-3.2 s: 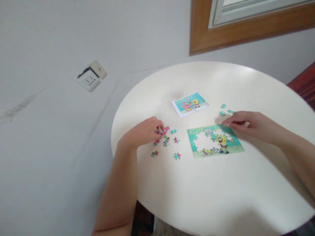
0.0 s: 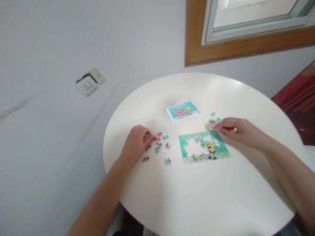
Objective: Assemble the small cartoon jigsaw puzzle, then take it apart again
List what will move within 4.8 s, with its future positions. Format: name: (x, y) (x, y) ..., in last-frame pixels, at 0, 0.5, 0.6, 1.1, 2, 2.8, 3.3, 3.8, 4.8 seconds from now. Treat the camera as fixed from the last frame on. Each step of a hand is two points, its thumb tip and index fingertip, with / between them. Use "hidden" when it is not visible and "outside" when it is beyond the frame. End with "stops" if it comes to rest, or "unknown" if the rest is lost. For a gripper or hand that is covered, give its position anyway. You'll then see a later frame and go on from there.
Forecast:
pink jigsaw piece: (159, 134) (159, 134) (159, 134) (160, 135) (158, 131) (157, 128) (189, 129) (193, 129) (196, 131)
left hand: (154, 136)/(150, 137) (152, 134)/(149, 137) (151, 134)/(150, 135) (160, 136)/(160, 132) (157, 132)/(160, 132) (154, 129)/(158, 130) (189, 128)/(189, 133) (188, 131)/(190, 133) (191, 134)/(195, 135)
right hand: (219, 130)/(214, 132) (219, 130)/(215, 132) (218, 130)/(215, 132) (218, 130)/(215, 132) (204, 131)/(200, 134) (164, 128)/(165, 130) (198, 129)/(193, 129) (202, 127)/(197, 129) (201, 128)/(201, 134)

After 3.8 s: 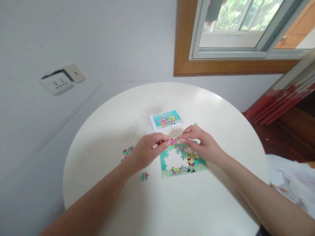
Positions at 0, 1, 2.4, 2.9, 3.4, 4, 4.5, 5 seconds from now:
pink jigsaw piece: (173, 141) (176, 144) (175, 146) (175, 147) (175, 147) (176, 153) (177, 159) (164, 146)
left hand: (169, 143)/(171, 145) (171, 146)/(175, 147) (173, 148)/(172, 142) (172, 149)/(172, 144) (173, 149)/(172, 144) (174, 155)/(175, 150) (175, 160)/(177, 157) (163, 148)/(164, 144)
right hand: (183, 140)/(177, 142) (181, 140)/(181, 147) (181, 142)/(179, 148) (181, 144)/(178, 148) (182, 147)/(178, 149) (185, 151)/(180, 155) (188, 148)/(184, 151) (190, 145)/(185, 149)

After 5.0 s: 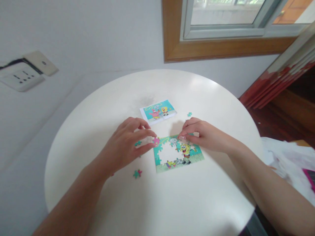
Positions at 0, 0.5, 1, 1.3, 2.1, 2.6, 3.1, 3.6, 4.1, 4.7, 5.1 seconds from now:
pink jigsaw piece: (156, 141) (168, 157) (170, 157) (170, 158) (170, 158) (170, 149) (171, 148) (172, 150) (154, 137) (142, 138) (144, 136)
left hand: (155, 143)/(155, 139) (166, 157)/(168, 153) (166, 157)/(169, 154) (166, 157)/(170, 154) (166, 158)/(170, 157) (167, 152)/(169, 146) (168, 150)/(168, 143) (172, 153)/(167, 147) (154, 141)/(151, 136) (141, 141)/(142, 138) (134, 150)/(141, 146)
right hand: (184, 137)/(179, 142) (183, 139)/(179, 143) (182, 144)/(177, 147) (182, 144)/(178, 147) (184, 143)/(177, 148) (181, 145)/(177, 150) (177, 146)/(176, 151) (173, 145)/(173, 149) (176, 141)/(173, 144) (184, 131)/(179, 133) (184, 130)/(180, 133)

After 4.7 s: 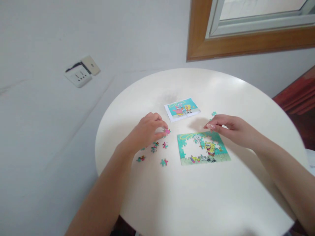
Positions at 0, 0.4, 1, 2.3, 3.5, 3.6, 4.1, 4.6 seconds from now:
magenta and teal jigsaw piece: (165, 145) (165, 145) (165, 145) (165, 145) (168, 146) (168, 146) (170, 149) (180, 144)
left hand: (166, 133)/(167, 131) (162, 140)/(167, 137) (163, 146)/(164, 145) (160, 145)/(163, 141) (164, 146)/(165, 145) (164, 147)/(165, 146) (167, 150)/(165, 151) (179, 145)/(179, 144)
right hand: (211, 128)/(205, 130) (211, 127)/(206, 129) (209, 127)/(205, 131) (211, 128)/(205, 132) (206, 130)/(203, 135) stops

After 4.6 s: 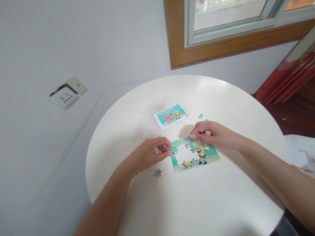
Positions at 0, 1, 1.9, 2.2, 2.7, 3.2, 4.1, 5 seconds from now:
magenta and teal jigsaw piece: (172, 151) (155, 139) (156, 153) stops
left hand: (170, 154)/(170, 152) (153, 142)/(156, 139) (156, 155)/(157, 155) (149, 143)/(151, 141) (152, 149)/(152, 147) (153, 147)/(153, 148) (151, 143)/(152, 143) (140, 138)/(141, 138)
right hand: (192, 137)/(191, 142) (193, 137)/(192, 142) (195, 135)/(193, 139) stops

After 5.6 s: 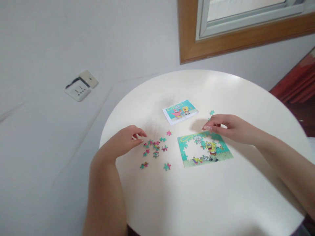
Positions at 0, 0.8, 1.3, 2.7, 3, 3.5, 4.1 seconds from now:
teal and pink jigsaw piece: (145, 145) (144, 146) (146, 146) (150, 145) (152, 147) (151, 142) (149, 143)
left hand: (145, 140)/(146, 138) (143, 147)/(145, 146) (145, 148)/(145, 147) (148, 146)/(147, 146) (150, 150)/(149, 151) (148, 143)/(148, 146) (138, 147)/(146, 144)
right hand: (208, 129)/(205, 133) (207, 130)/(205, 133) (207, 129)/(205, 133) (207, 129)/(205, 133) (206, 131)/(206, 134) (207, 131)/(205, 134) (174, 154)/(169, 155)

